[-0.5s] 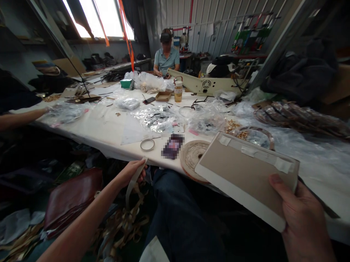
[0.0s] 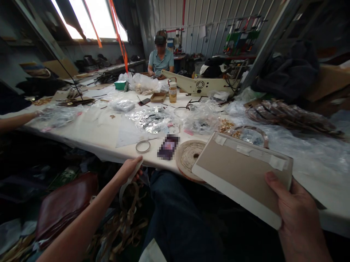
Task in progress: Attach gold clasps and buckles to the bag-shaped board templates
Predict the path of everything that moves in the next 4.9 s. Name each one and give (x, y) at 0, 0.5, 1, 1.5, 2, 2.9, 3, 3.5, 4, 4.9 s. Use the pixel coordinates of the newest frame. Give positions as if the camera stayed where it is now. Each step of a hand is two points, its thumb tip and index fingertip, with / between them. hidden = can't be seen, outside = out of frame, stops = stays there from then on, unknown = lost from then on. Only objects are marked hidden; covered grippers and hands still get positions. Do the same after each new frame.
tan bag-shaped board with handle and gold clasps: (250, 163) (259, 149) (215, 161) (217, 160) (215, 161) stops
long beige tape strip: (124, 186) (133, 177) (140, 169) stops
left hand: (144, 155)/(142, 167) (134, 160)/(133, 173) (126, 150)/(124, 152) (133, 138)/(132, 145) (133, 138)/(131, 146) (132, 137)/(131, 144) stops

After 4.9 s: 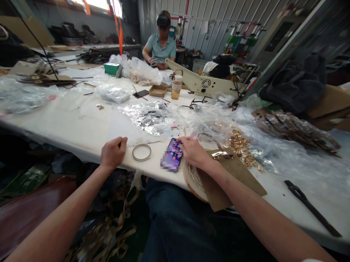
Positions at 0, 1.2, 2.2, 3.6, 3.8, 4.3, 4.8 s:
right hand: (181, 145)/(176, 142) (199, 155)/(195, 155) (197, 158)/(192, 159) stops

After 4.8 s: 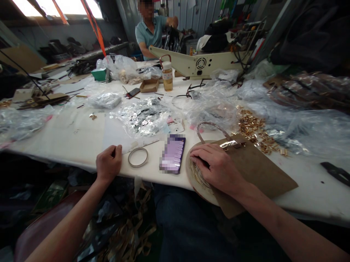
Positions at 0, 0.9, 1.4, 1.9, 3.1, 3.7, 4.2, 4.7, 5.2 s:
right hand: (196, 156)/(190, 159) (196, 157)/(191, 158) (187, 172)/(176, 165) (185, 176)/(174, 167) (184, 175)/(175, 166) (185, 174)/(176, 169) (185, 175)/(176, 171) (183, 175)/(176, 168) (185, 171)/(179, 166)

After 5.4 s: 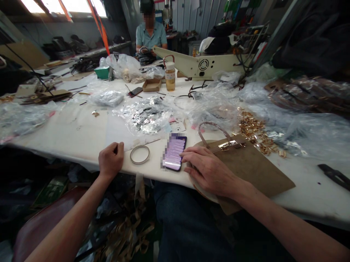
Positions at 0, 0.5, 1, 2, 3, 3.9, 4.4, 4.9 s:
right hand: (189, 166)/(182, 163) (190, 163)/(185, 162) (190, 164)/(185, 162) (189, 168)/(181, 168) (191, 165)/(183, 165) (186, 168)/(183, 167) (184, 178)/(181, 177) (190, 163)/(185, 164)

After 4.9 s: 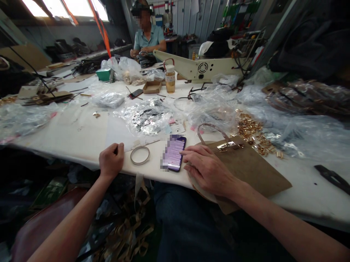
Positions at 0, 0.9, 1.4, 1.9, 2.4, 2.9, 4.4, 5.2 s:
tan bag-shaped board with handle and gold clasps: (243, 172) (243, 172) (243, 172) (243, 172) (230, 171) (231, 172) (225, 179) (224, 178)
left hand: (122, 145)/(118, 155) (122, 145)/(118, 155) (122, 145)/(118, 155) (121, 145)/(118, 155) (121, 146)/(118, 155) (118, 140)/(117, 147) (184, 150)/(168, 131) (182, 147)/(169, 127)
right hand: (189, 163)/(185, 164) (182, 182)/(178, 180) (184, 172)/(181, 173) (188, 165)/(185, 167) (240, 147)/(233, 141) (246, 138)/(242, 140) (244, 151)/(237, 146) (246, 151)/(238, 143)

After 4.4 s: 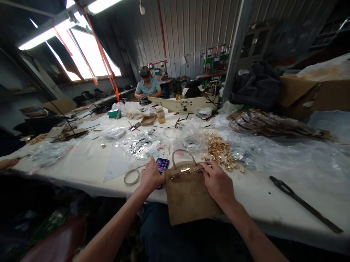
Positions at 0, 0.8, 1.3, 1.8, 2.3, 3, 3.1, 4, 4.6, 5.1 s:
tan bag-shaped board with handle and gold clasps: (192, 192) (192, 191) (192, 192) (187, 191) (186, 191) (187, 191) (187, 190) (187, 192) (189, 192) (183, 194)
left hand: (164, 171)/(153, 156) (164, 168)/(154, 153) (160, 171)/(155, 159) (175, 178)/(175, 172) (166, 168)/(169, 169) (167, 171)/(167, 169) (167, 171)/(168, 169) (163, 173)/(159, 166) (126, 191)/(130, 184) (132, 185)/(134, 186)
right hand: (205, 168)/(201, 165) (206, 168)/(201, 162) (205, 168)/(200, 163) (201, 167)/(198, 166) (204, 166)/(205, 166) (204, 167)/(201, 163) (205, 168)/(202, 164) (203, 176)/(194, 166) (180, 190)/(177, 188) (165, 190)/(159, 184)

